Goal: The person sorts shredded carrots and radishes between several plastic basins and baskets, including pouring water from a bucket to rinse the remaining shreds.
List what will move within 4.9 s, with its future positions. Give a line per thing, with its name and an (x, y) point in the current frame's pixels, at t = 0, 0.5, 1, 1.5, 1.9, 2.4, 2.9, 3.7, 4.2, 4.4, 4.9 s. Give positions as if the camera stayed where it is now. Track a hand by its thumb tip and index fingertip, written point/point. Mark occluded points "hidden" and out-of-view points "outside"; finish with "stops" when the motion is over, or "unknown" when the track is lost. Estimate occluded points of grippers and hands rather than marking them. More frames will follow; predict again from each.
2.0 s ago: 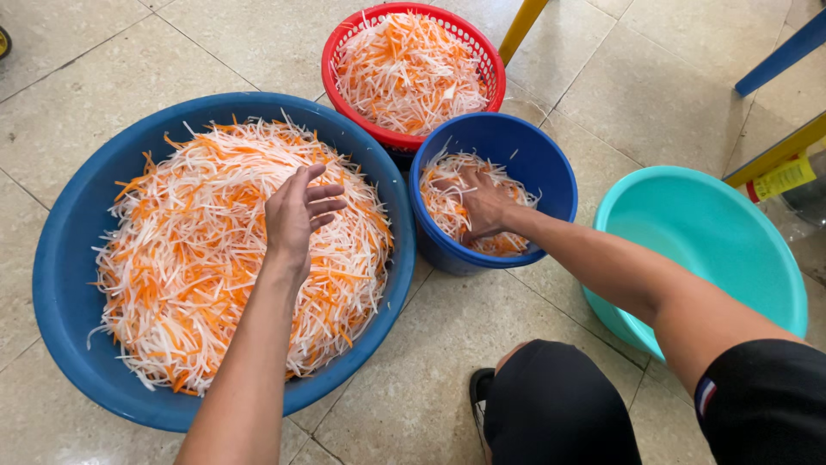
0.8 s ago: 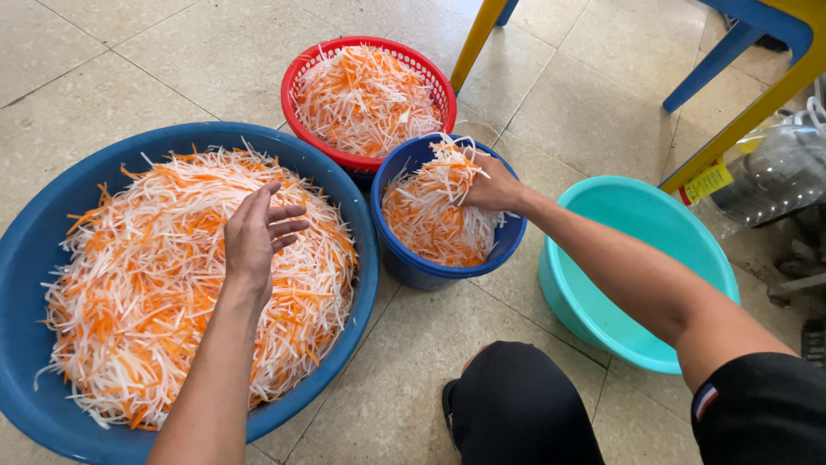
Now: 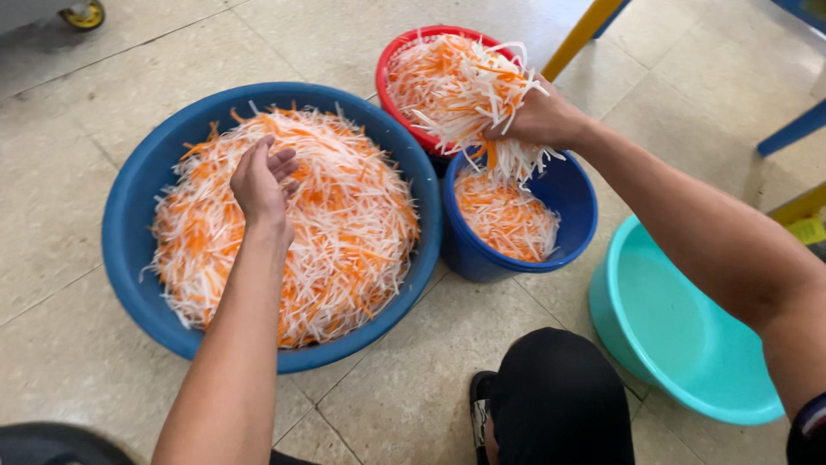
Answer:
handful of shredded carrot and radish: (488, 106) (269, 194) hidden hidden hidden hidden hidden hidden hidden hidden hidden
handful of shredded carrot and radish: hidden hidden hidden hidden hidden hidden hidden (524, 195) (538, 181) (540, 166) (390, 147)
left hand: (263, 149)/(275, 142) (112, 195)/(104, 182) (156, 176)/(167, 167) (351, 154)/(363, 149) (364, 158)/(378, 158) (362, 155)/(375, 155) (366, 161)/(380, 161) (358, 160)/(372, 158) (341, 158)/(357, 156) (326, 155)/(344, 152) (196, 143)/(217, 139)
right hand: (487, 133)/(478, 107) (242, 181)/(256, 174) (247, 146)/(244, 140) (491, 229)/(484, 172) (491, 230)/(471, 193) (523, 229)/(499, 187) (519, 254)/(483, 215) (527, 211)/(518, 160) (542, 198)/(527, 151) (549, 187)/(534, 141) (397, 170)/(378, 126)

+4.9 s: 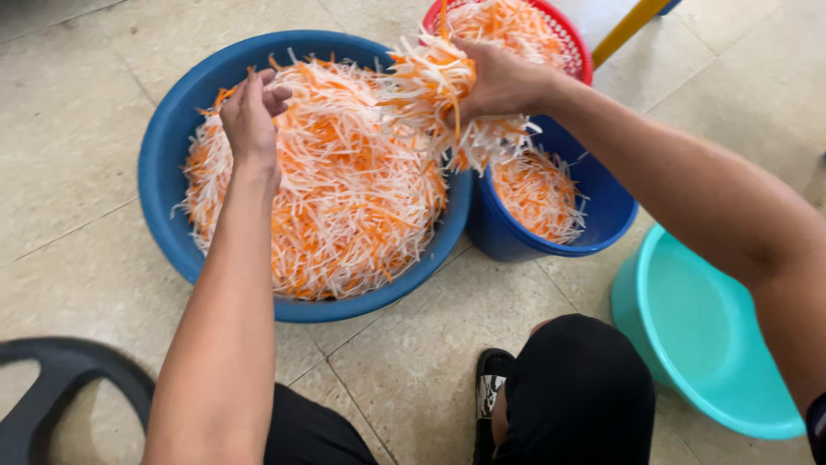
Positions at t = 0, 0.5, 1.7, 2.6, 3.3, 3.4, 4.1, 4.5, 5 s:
handful of shredded carrot and radish: (448, 101) (266, 193) hidden hidden hidden hidden hidden hidden hidden
handful of shredded carrot and radish: hidden hidden hidden hidden (570, 177) (570, 179) (563, 128) (400, 148) hidden
left hand: (254, 77)/(274, 76) (170, 90)/(195, 86) (367, 104)/(383, 108) (422, 121)/(438, 125) (410, 117)/(428, 122) (408, 117)/(427, 123) (319, 96)/(339, 97) (304, 102)/(322, 100) (326, 105)/(343, 103)
right hand: (453, 127)/(439, 77) (290, 227)/(264, 172) (529, 218)/(526, 199) (515, 215)/(531, 175) (551, 179)/(548, 159) (551, 180)/(548, 162) (545, 127)/(547, 119) (394, 128)/(392, 100) (492, 113)/(494, 121)

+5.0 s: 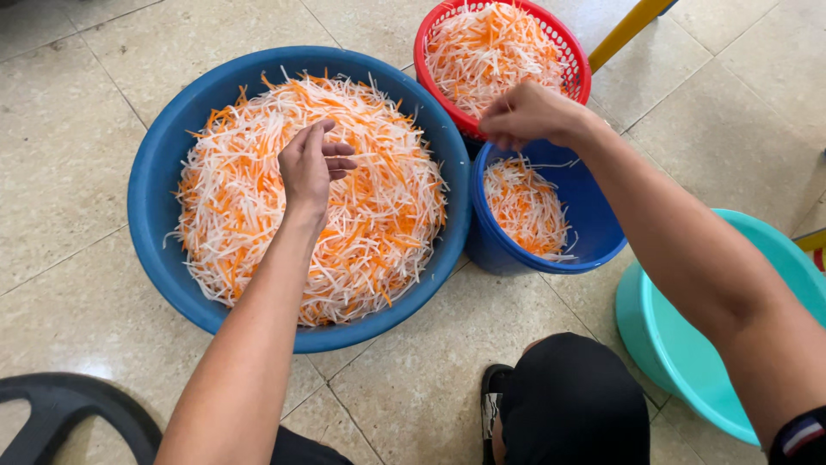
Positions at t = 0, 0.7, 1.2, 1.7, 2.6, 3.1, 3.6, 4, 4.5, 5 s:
handful of shredded carrot and radish: hidden hidden hidden (497, 191) (567, 191) (589, 168) (394, 122) (320, 178) hidden hidden
left hand: (316, 126)/(334, 123) (470, 178)/(458, 169) (497, 227)/(478, 181) (487, 220)/(467, 179) (425, 158)/(420, 143) (337, 119)/(340, 113) (186, 107)/(195, 103) (244, 174)/(238, 164) (231, 219)/(213, 197) (198, 215)/(171, 213)
right hand: (486, 127)/(489, 134) (526, 215)/(532, 197) (493, 214)/(485, 217) (492, 212)/(497, 196) (554, 196)/(544, 171) (575, 174)/(568, 158) (378, 131)/(374, 117) (321, 170)/(312, 126) (254, 152)/(241, 119) (211, 201)/(194, 163)

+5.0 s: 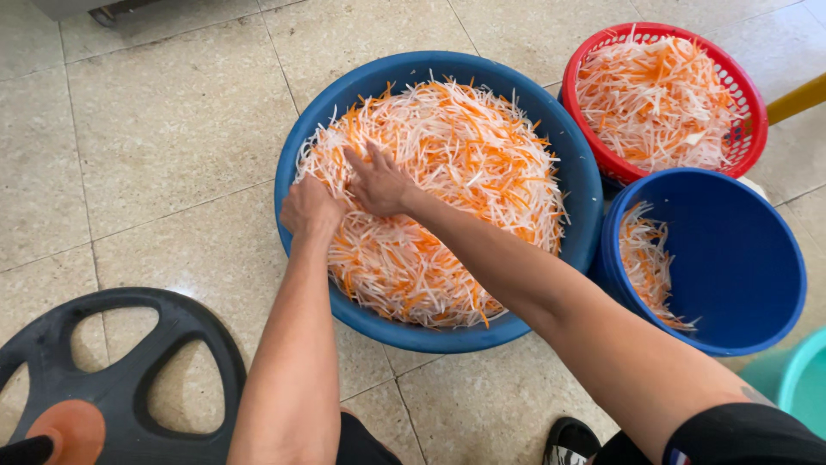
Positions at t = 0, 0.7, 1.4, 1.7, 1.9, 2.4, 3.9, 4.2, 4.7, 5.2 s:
handful of shredded carrot and radish: hidden hidden hidden hidden hidden (637, 292) (747, 214) (539, 154) (436, 135) hidden
left hand: (343, 198)/(320, 190) (471, 250)/(470, 226) (556, 204)/(557, 185) (644, 273)/(621, 248) (653, 279)/(642, 252) (646, 250)/(635, 230) (464, 155)/(460, 144) (376, 137)/(372, 130) (357, 143)/(349, 130) (388, 142)/(381, 126)
right hand: (351, 186)/(346, 147) (524, 233)/(509, 207) (682, 220)/(676, 209) (642, 334)/(607, 271) (649, 322)/(609, 256) (625, 320)/(603, 251) (738, 231)/(731, 192) (542, 175)/(541, 144) (411, 137)/(412, 82) (420, 132)/(421, 110)

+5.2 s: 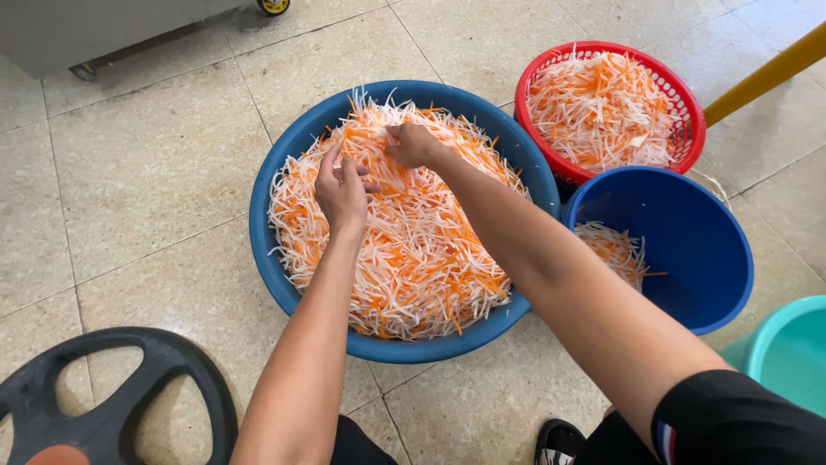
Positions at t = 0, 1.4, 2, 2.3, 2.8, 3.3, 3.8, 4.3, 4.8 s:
dark blue plastic bucket: (656, 251) (670, 149) (240, 122) (213, 99) (236, 106) (241, 113) (206, 118) (231, 109) (316, 110)
handful of shredded carrot and radish: hidden hidden hidden hidden (227, 112) (276, 88) (430, 91) (431, 200) hidden
left hand: (349, 158)/(343, 145) (573, 104)/(559, 123) (153, 132)/(126, 156) (134, 131)/(110, 153) (141, 133)/(125, 160) (175, 133)/(167, 163) (149, 144)/(140, 169) (161, 136)/(149, 161) (229, 126)/(207, 143)
right hand: (386, 149)/(386, 129) (623, 163)/(618, 88) (267, 190)/(185, 128) (255, 153)/(180, 124) (241, 110)/(187, 63) (279, 104)/(250, 52) (436, 107)/(418, 60) (447, 203)/(418, 181) (273, 154)/(305, 61)

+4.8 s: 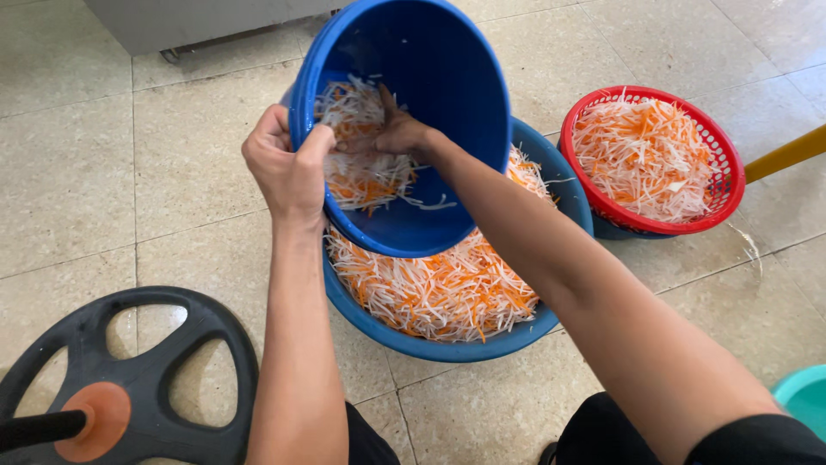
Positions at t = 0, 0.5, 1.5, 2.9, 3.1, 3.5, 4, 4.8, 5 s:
dark blue plastic bucket: (399, 125) (422, 122) (371, 127) (298, 132) (327, 120) (363, 109) (390, 112) (401, 122) (408, 127)
handful of shredded carrot and radish: hidden (374, 151) (378, 111) (428, 241) hidden hidden hidden hidden hidden
left hand: (323, 129)/(304, 141) (348, 127)/(327, 142) (305, 130)/(297, 154) (235, 128)/(226, 151) (255, 124)/(244, 144) (281, 105)/(267, 129) (275, 95)/(272, 123) (302, 118)/(288, 133) (310, 120)/(296, 135)
right hand: (342, 156)/(382, 77) (380, 182)/(353, 125) (374, 108)/(365, 68) (446, 259)/(424, 228) (472, 288)/(444, 277) (442, 113)/(425, 110) (367, 212)/(358, 210) (378, 182)/(372, 171) (364, 118)/(375, 76)

